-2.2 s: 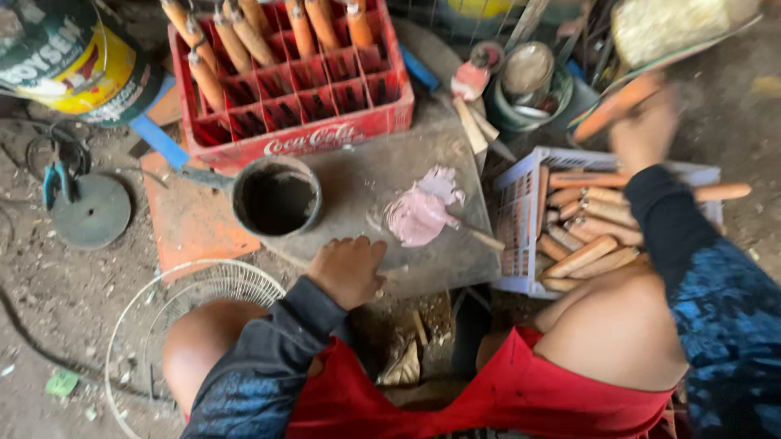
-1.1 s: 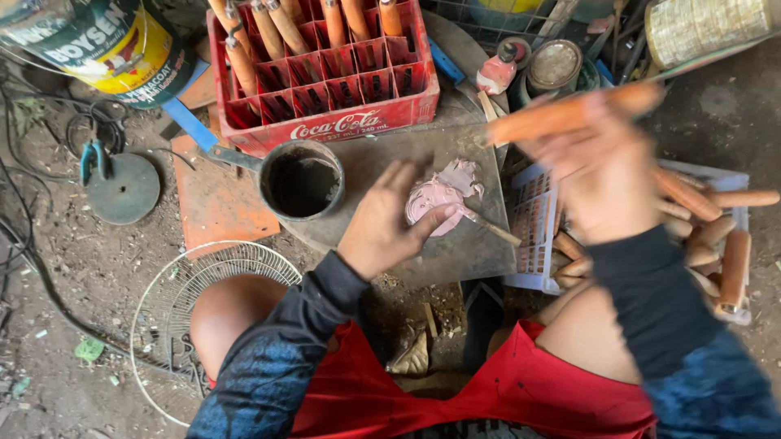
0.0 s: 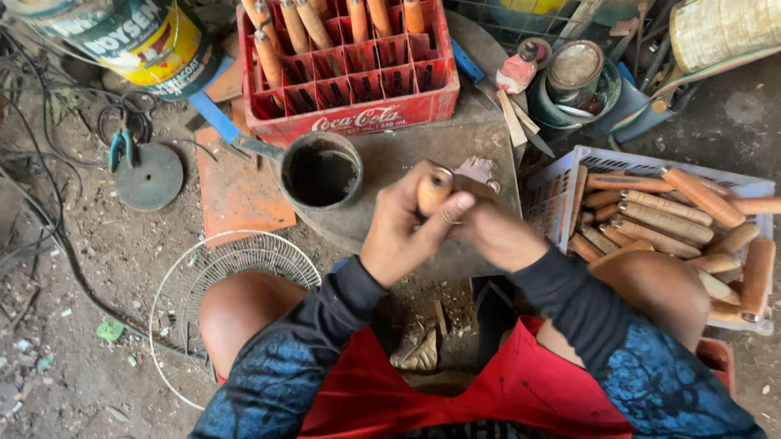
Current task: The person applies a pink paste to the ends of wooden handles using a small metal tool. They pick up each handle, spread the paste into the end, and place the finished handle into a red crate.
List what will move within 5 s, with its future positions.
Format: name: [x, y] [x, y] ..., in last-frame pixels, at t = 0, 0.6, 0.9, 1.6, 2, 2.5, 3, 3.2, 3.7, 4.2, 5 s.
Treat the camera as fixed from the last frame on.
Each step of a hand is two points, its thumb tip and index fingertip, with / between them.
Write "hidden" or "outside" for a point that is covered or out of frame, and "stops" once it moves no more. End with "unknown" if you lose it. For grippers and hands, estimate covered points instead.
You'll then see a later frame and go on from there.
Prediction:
wooden handle with metal ferrule: [433, 193] [389, 168] [427, 173] [465, 160] [463, 154] [475, 150] [476, 162] [471, 163] [441, 166] [414, 194] [382, 151]
curved metal hook blade: hidden hidden hidden hidden hidden [106, 270] [425, 175] [436, 178] [428, 186] [443, 204] [475, 200]
left hand: [467, 197]/[449, 193] [416, 169]/[401, 158] [454, 184]/[440, 163] [215, 335]/[212, 325] [219, 341]/[220, 337] [72, 292]/[80, 286] [417, 147]/[397, 135] [436, 157]/[424, 138] [457, 177]/[424, 134] [419, 170]/[412, 141] [409, 159]/[394, 135]
right hand: [450, 190]/[435, 187] [485, 236]/[482, 202] [434, 222]/[426, 165] [447, 195]/[443, 152] [449, 189]/[449, 165] [457, 189]/[448, 144] [469, 193]/[456, 163] [459, 191]/[466, 171] [439, 213]/[445, 158] [441, 208]/[431, 180] [496, 208]/[497, 206]

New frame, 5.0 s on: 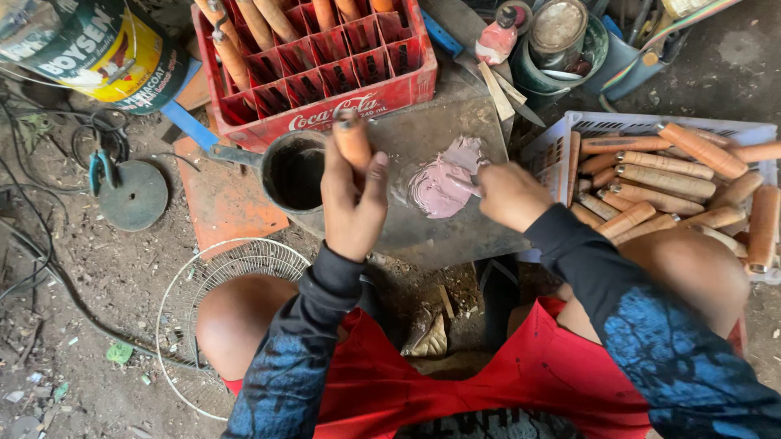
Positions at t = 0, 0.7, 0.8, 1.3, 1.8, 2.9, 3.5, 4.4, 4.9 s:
wooden handle with metal ferrule: [354, 146] [362, 154] [361, 153] [380, 146] [385, 146] [388, 150] stops
curved metal hook blade: [464, 184] [477, 163] [476, 177] [447, 199] [448, 196] [464, 190] [459, 188] [447, 194] [449, 190]
left hand: [383, 152]/[364, 128] [385, 154]/[372, 127] [385, 151]/[370, 122] [401, 152]/[384, 135] [405, 153]/[388, 132] [408, 157]/[391, 144] stops
right hand: [487, 191]/[487, 189] [484, 167]/[492, 167] [483, 179]/[490, 177] [469, 211]/[475, 208] [475, 210]/[478, 207] [480, 203]/[478, 192] [479, 204]/[478, 193] [474, 211]/[472, 204] [476, 207]/[477, 200]

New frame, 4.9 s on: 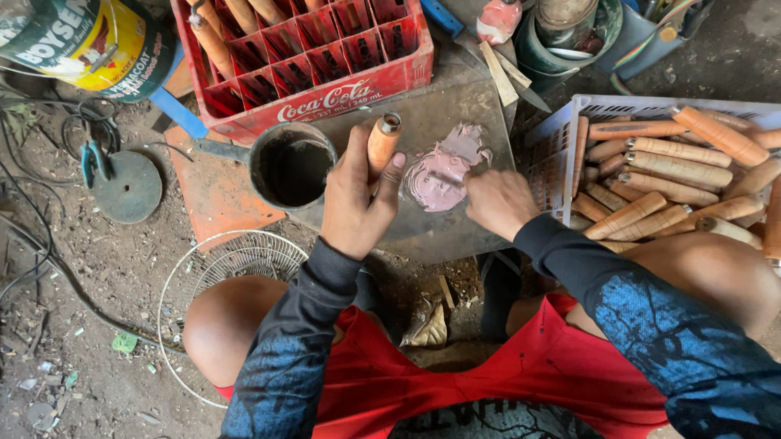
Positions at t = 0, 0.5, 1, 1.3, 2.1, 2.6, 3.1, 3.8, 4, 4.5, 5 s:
curved metal hook blade: [449, 180] [441, 190] [457, 175] [441, 191] [454, 181] [462, 184] [454, 182] [465, 174] [459, 184] [454, 188] [468, 171]
right hand: [478, 198]/[479, 190] [473, 204]/[471, 198] [479, 197]/[479, 191] [473, 203]/[471, 198] [477, 187]/[485, 187] [474, 193]/[477, 196] [457, 203]/[454, 211] [476, 175]/[476, 181] [470, 189]/[468, 204] [460, 194]/[466, 198] [488, 199]/[486, 194]

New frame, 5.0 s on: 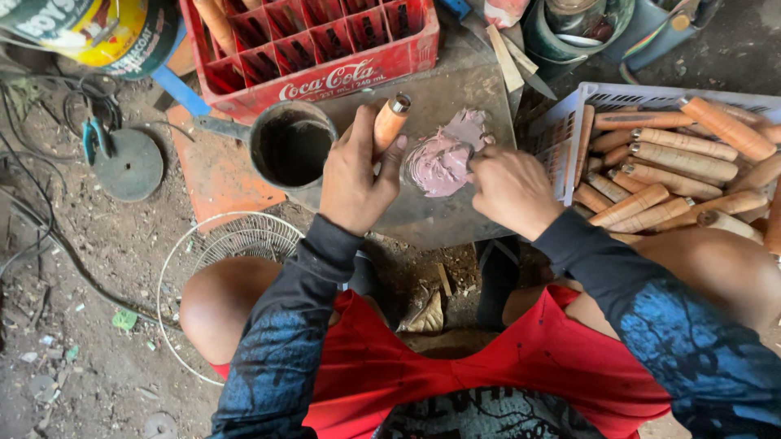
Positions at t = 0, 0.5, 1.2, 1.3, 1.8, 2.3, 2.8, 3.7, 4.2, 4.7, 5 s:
wooden handle with metal ferrule: [388, 127] [392, 133] [407, 148] [409, 147] [411, 150] [392, 145] [366, 137] [379, 151] [383, 176] [398, 180] [405, 191]
curved metal hook blade: [471, 159] [475, 122] [487, 111] [487, 111] [484, 116] [488, 109] [484, 127] [474, 132] [466, 148] [455, 168] [454, 182]
left hand: [403, 140]/[383, 117] [404, 146]/[387, 128] [413, 163]/[416, 133] [415, 163]/[417, 134] [420, 165]/[416, 137] [397, 158]/[399, 124] [378, 140]/[393, 108] [385, 162]/[384, 129] [399, 191]/[385, 171] [410, 198]/[392, 180] [422, 211]/[400, 198]
right hand: [490, 187]/[488, 182] [504, 150]/[516, 145] [521, 141]/[534, 131] [519, 141]/[532, 132] [516, 142]/[526, 134] [505, 147]/[516, 145] [491, 166]/[497, 182] [475, 171]/[483, 189] [474, 182]/[487, 190] [456, 199]/[466, 199] [450, 204]/[452, 203]

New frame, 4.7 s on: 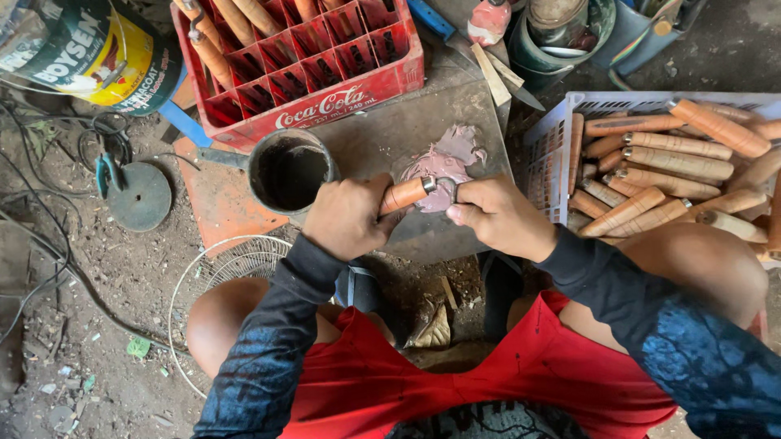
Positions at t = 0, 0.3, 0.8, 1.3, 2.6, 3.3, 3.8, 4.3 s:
wooden handle with metal ferrule: [393, 199] [401, 209] [403, 239] [401, 220] [368, 182] [378, 189] [400, 216] [401, 214]
curved metal hook blade: [448, 184] [448, 198] [445, 222] [445, 213] [469, 160] [462, 174] [455, 194] [462, 184]
left hand: [405, 215]/[387, 199] [417, 227]/[396, 216] [419, 261]/[412, 248] [414, 230]/[406, 218] [371, 180]/[360, 173] [383, 192]/[374, 180] [410, 232]/[406, 222] [413, 225]/[407, 231]
right hand: [450, 214]/[461, 213] [445, 219]/[447, 218] [446, 242]/[461, 238] [439, 226]/[463, 229] [474, 178]/[504, 198] [466, 192]/[495, 208] [454, 210]/[483, 218] [468, 210]/[485, 209]

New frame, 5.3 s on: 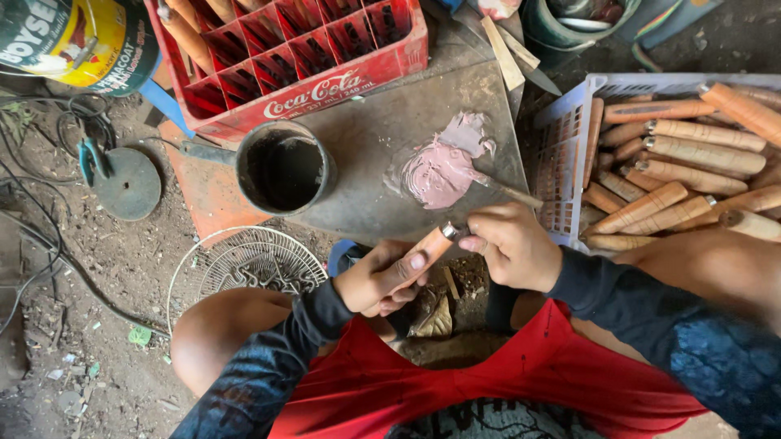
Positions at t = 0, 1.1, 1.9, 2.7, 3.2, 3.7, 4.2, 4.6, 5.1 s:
wooden handle with metal ferrule: [417, 259] [417, 273] [399, 242] [407, 253] [411, 247] [400, 209] stops
curved metal hook blade: [464, 230] [457, 267] [454, 236] [448, 253] [450, 243] [441, 189] stops
left hand: [419, 257]/[418, 284] [429, 286]/[434, 276] [413, 257]/[414, 248] [424, 262]/[418, 253] [424, 253]/[421, 245] [410, 218]/[395, 213] [406, 225]/[398, 215] [407, 219]/[390, 218] [407, 219]/[389, 215]
right hand: [460, 239]/[484, 239] [471, 269]/[472, 261] [463, 252]/[467, 233] [454, 263]/[467, 260] [456, 249]/[450, 240] [459, 228]/[436, 192] [445, 243]/[397, 229] [455, 227]/[409, 208] [454, 220]/[423, 200]

